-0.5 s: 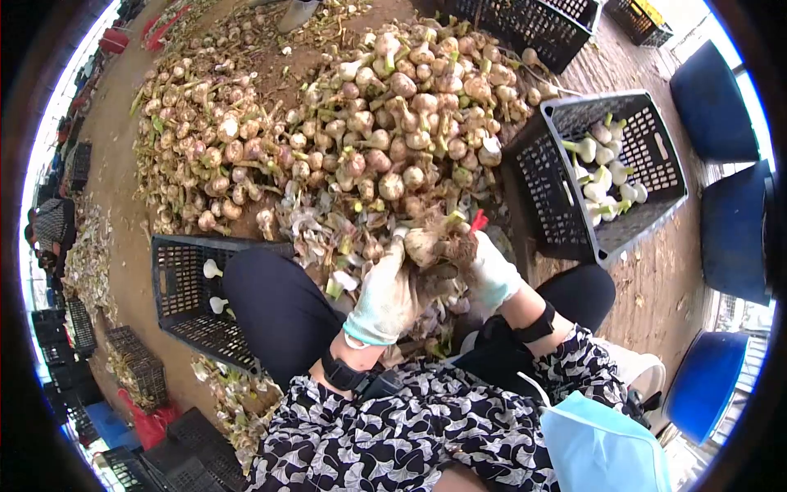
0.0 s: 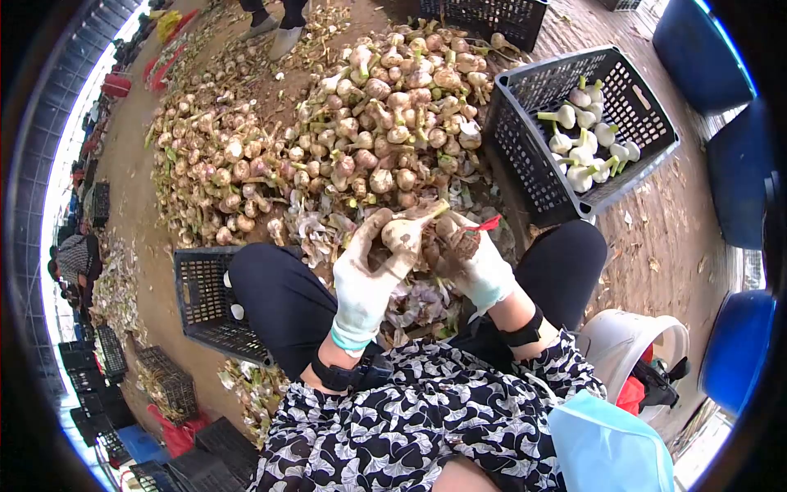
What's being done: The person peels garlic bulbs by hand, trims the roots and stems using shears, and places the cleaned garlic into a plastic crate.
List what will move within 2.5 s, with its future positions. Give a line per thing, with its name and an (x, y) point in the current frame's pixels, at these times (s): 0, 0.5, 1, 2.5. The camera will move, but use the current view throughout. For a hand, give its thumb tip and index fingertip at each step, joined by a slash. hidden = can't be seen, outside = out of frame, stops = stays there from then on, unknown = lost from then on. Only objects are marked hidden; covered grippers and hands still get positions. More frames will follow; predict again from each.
garlic bulb with stem: (403, 235) (415, 250) (408, 241) (400, 258)
red-handled shears: (484, 226) (475, 238) (455, 241) (440, 247)
left hand: (409, 251)/(395, 221) (424, 269)/(399, 230) (399, 238)/(404, 225) (408, 272)/(396, 234)
right hand: (434, 233)/(423, 229) (439, 242)/(433, 223) (431, 245)/(427, 230) (424, 246)/(432, 242)

